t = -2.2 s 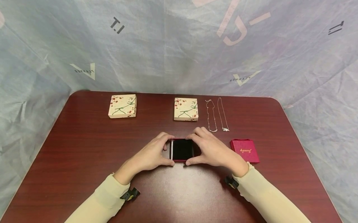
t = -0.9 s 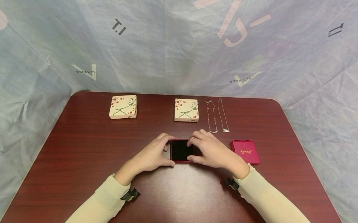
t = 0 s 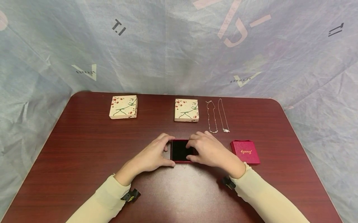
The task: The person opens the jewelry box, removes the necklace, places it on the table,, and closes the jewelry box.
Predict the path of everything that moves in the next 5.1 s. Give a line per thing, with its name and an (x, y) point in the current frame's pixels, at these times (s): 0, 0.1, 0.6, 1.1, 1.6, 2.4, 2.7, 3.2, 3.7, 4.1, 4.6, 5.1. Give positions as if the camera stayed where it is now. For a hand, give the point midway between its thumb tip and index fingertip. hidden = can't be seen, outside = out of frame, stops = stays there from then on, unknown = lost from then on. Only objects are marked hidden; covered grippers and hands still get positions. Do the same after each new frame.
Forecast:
red jewelry box lid with gold lettering: (246, 152) (246, 152) (246, 152) (246, 152) (246, 152) (245, 153) (245, 153) (245, 152) (243, 152) (236, 148) (219, 145) (203, 145)
right hand: (188, 154) (188, 154) (189, 151) (202, 147) (218, 147) (241, 152) (244, 153) (245, 154) (243, 153) (235, 148) (218, 147) (202, 146)

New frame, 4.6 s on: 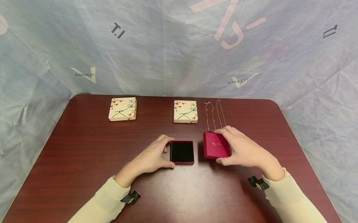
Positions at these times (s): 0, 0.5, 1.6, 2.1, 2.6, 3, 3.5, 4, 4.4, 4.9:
red jewelry box lid with gold lettering: (217, 145) (201, 145) (183, 149) stops
right hand: (216, 147) (201, 147) (184, 151) (183, 152) (183, 152) (186, 152) (190, 152) stops

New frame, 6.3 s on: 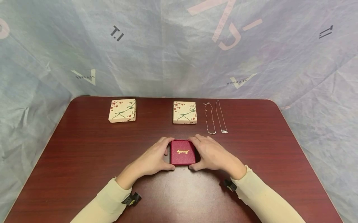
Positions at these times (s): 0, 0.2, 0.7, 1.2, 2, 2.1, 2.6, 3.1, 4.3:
red jewelry box lid with gold lettering: (183, 152) (183, 153) (182, 150) (179, 147) (163, 126) (161, 124) (156, 115) (157, 111) (159, 112)
left hand: (175, 153) (175, 153) (176, 151) (173, 147) (156, 127) (154, 125) (150, 116) (151, 111) (152, 110)
right hand: (189, 154) (189, 154) (189, 151) (189, 147) (197, 150) (197, 151) (196, 157) (198, 163) (198, 165)

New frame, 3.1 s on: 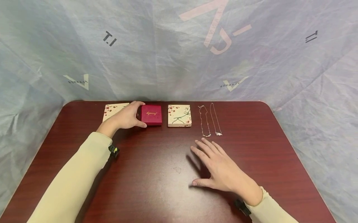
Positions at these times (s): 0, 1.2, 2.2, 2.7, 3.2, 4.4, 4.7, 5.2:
cream floral jewelry box lid: (114, 111) (114, 111) (114, 111) (117, 114) (117, 114) (121, 113) (127, 116) (141, 122)
left hand: (146, 114) (147, 113) (126, 112) (116, 115) (115, 115) (115, 115) (121, 116) (135, 121)

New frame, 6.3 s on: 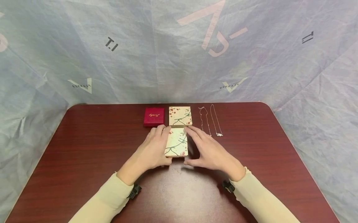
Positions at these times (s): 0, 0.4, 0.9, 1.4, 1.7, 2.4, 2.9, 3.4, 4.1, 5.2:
cream floral jewelry box lid: (176, 142) (180, 146) stops

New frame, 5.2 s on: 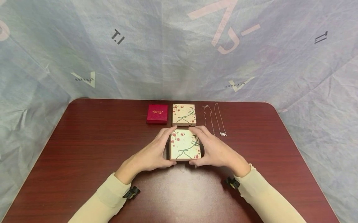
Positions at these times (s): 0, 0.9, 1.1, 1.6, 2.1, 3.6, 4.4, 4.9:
cream floral jewelry box lid: (185, 144) (185, 144) (185, 144) (185, 144) (186, 144) (198, 142) (224, 144) (236, 148)
cream jewelry box base with black lining: hidden hidden hidden hidden hidden (176, 143) (181, 144) (182, 148)
right hand: (190, 146) (190, 145) (190, 145) (190, 145) (190, 145) (202, 143) (228, 145) (240, 148)

